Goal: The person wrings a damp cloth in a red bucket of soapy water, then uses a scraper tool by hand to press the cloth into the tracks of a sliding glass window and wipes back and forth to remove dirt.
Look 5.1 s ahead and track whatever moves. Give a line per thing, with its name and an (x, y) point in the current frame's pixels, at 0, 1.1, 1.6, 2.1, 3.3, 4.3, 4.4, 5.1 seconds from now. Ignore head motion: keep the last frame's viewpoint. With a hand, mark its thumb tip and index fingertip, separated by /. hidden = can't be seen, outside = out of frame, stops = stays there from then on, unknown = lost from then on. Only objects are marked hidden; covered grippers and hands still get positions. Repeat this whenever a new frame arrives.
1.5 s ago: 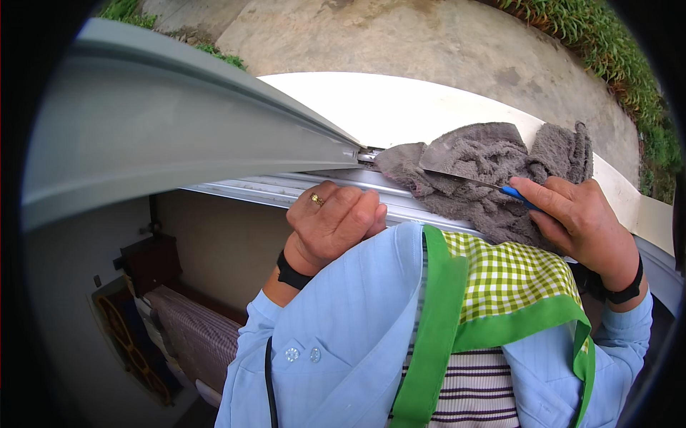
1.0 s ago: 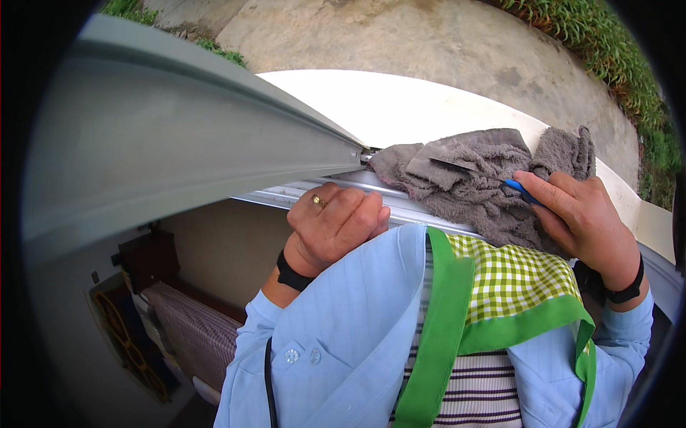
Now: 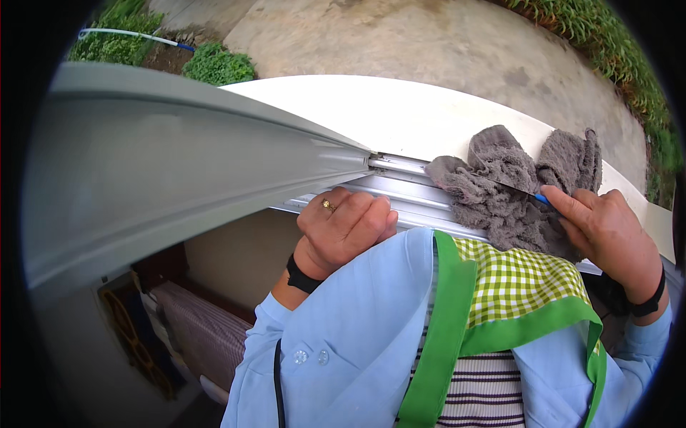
gray-brown terry cloth: (514, 190) (479, 185) (475, 185) (552, 196) (523, 187) (509, 174) (510, 174) (500, 170)
metal scraper with blue and orange handle: (532, 195) (460, 167) (452, 163) (578, 207) (536, 210) (489, 195) (491, 197) (481, 192)
left hand: (389, 207)/(386, 201) (398, 204)/(396, 194) (399, 201)/(396, 193) (401, 204)/(400, 197) (409, 201)/(407, 196) (340, 192)/(337, 185) (331, 185)/(328, 179) (328, 152)/(327, 156)
right hand: (567, 225)/(546, 188) (516, 189)/(487, 159) (506, 184)/(479, 156) (603, 232)/(591, 204) (564, 233)/(550, 204) (534, 215)/(499, 187) (533, 215)/(497, 187) (529, 215)/(489, 181)

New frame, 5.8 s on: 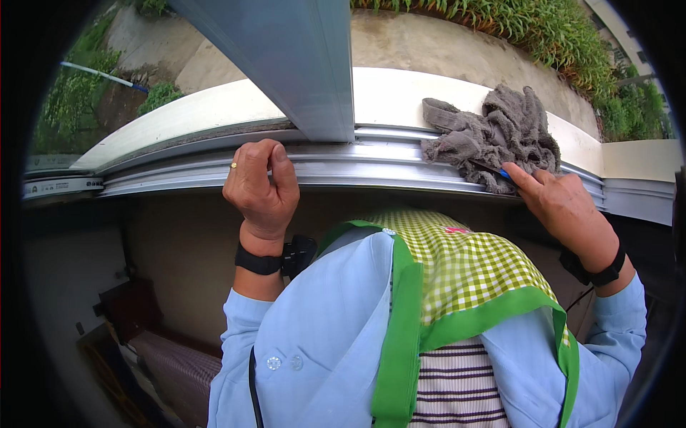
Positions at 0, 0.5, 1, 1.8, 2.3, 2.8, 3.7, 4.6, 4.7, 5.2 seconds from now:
gray-brown terry cloth: (498, 137) (524, 142) (558, 168) (573, 154) (614, 163) (567, 167) (574, 165) (566, 151) (555, 139) (562, 41)
metal scraper with blue and orange handle: (501, 172) (540, 190) (464, 129) (373, 108) (378, 124) (387, 139) (385, 138) (445, 130) (434, 117) (430, 82)
left hand: (278, 144)/(279, 149) (279, 151)/(280, 153) (499, 175)/(502, 129) (396, 108)/(401, 112) (407, 130)/(410, 127) (417, 146)/(416, 135) (417, 145)/(411, 132) (477, 146)/(474, 137) (461, 127)/(460, 122) (456, 90)/(457, 92)
right hand: (525, 195)/(506, 163) (556, 217)/(549, 186) (467, 211)/(482, 130) (567, 180)/(562, 161) (636, 160)/(640, 148) (588, 190)/(595, 196) (593, 188)/(598, 186) (576, 175)/(587, 163) (557, 161)/(569, 148) unknown

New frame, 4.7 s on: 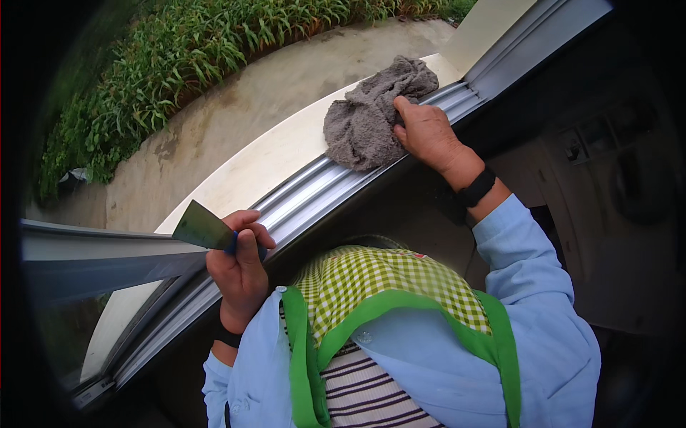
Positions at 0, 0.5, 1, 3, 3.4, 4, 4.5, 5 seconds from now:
gray-brown terry cloth: (375, 112) (291, 43) (469, 72) (339, 119) (345, 141) (346, 155) (343, 174) (340, 177)
metal scraper with blue and orange handle: (227, 240) (212, 213) (206, 259) (169, 178) (246, 243) (271, 192) (304, 242) (298, 244)
left hand: (244, 232)/(253, 216) (228, 204)/(241, 189) (220, 246)/(231, 226) (194, 202)/(191, 195) (247, 257)/(239, 242) (302, 212)/(299, 209) (284, 267)/(296, 234) (288, 266)/(298, 227)
right hand: (394, 126)/(396, 106) outside (502, 63)/(502, 52) unknown

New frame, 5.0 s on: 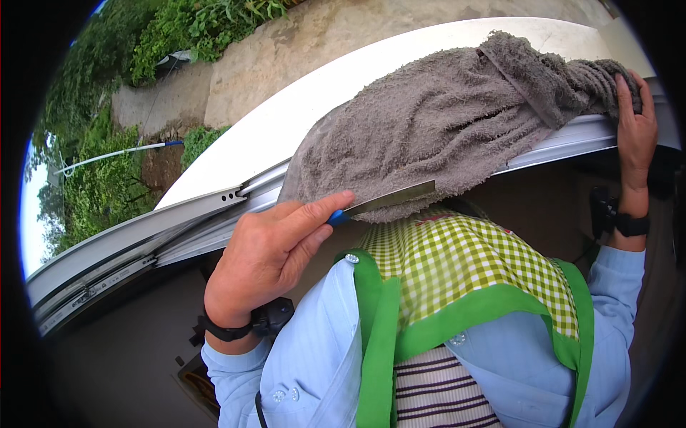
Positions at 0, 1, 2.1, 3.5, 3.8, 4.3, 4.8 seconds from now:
gray-brown terry cloth: (450, 123) (447, 120) (448, 115) (484, 115) (487, 111) (530, 104) (524, 95)
metal scraper with blue and orange handle: (344, 214) (330, 226) (337, 213) (331, 224) (343, 213) (428, 194) (441, 186)
left hand: (325, 234)/(350, 195) (313, 243)/(333, 204) (312, 231)/(336, 195) (296, 248)/(332, 198) (304, 230)/(338, 187) (394, 210)/(434, 166) (410, 204)/(442, 169)
right hand: (618, 80)/(622, 67) (620, 82)/(622, 68) (618, 84)/(621, 69) (623, 86)/(627, 74) (624, 82)/(628, 72) (629, 95)/(636, 84) (619, 90)/(627, 79)

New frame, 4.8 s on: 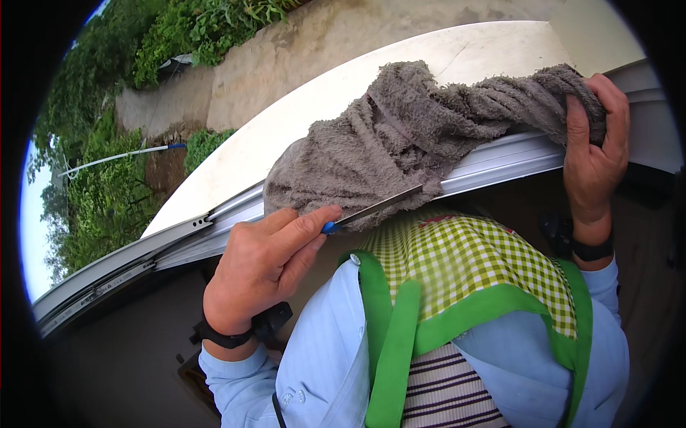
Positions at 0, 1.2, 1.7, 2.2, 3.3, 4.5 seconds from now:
gray-brown terry cloth: (407, 134) (459, 122) (486, 98) (500, 90) (455, 157) (445, 156)
metal scraper with blue and orange handle: (334, 225) (425, 189) (502, 177) (536, 173) hidden hidden
left hand: (308, 240)/(333, 211) (368, 218)/(414, 176) (447, 182)/(464, 155) (463, 189)/(457, 187) (333, 246)/(360, 208) (277, 280)/(267, 231)

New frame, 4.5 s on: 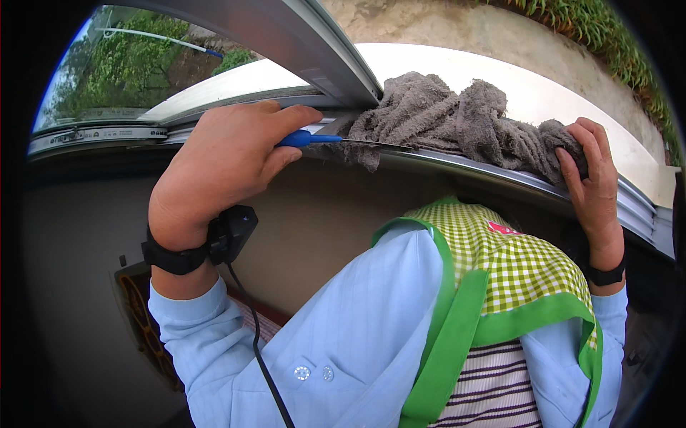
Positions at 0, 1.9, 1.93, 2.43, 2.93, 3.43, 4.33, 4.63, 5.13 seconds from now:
gray-brown terry cloth: (456, 123) (396, 142) (396, 143) (367, 159) (373, 138) (290, 134) (261, 123) (271, 114) (268, 115)
metal scraper with blue and orange handle: hidden (182, 140) (174, 145) (240, 130) (345, 137) (228, 136) (199, 128) (198, 120) (202, 132)
left hand: (293, 150)/(312, 110) (193, 123)/(185, 139) (193, 123)/(186, 138) (246, 86)/(208, 87) (337, 112)/(316, 106) (224, 111)/(214, 128) (203, 125)/(195, 128) (195, 118)/(193, 119) (209, 119)/(194, 126)
right hand: (564, 150)/(571, 127) (673, 247)/(669, 229) (671, 244)/(668, 226) (662, 207)/(661, 196) (671, 210)/(669, 204) (668, 219)/(664, 215) (666, 210)/(664, 209) (660, 214)/(662, 205) (663, 208)/(663, 202)

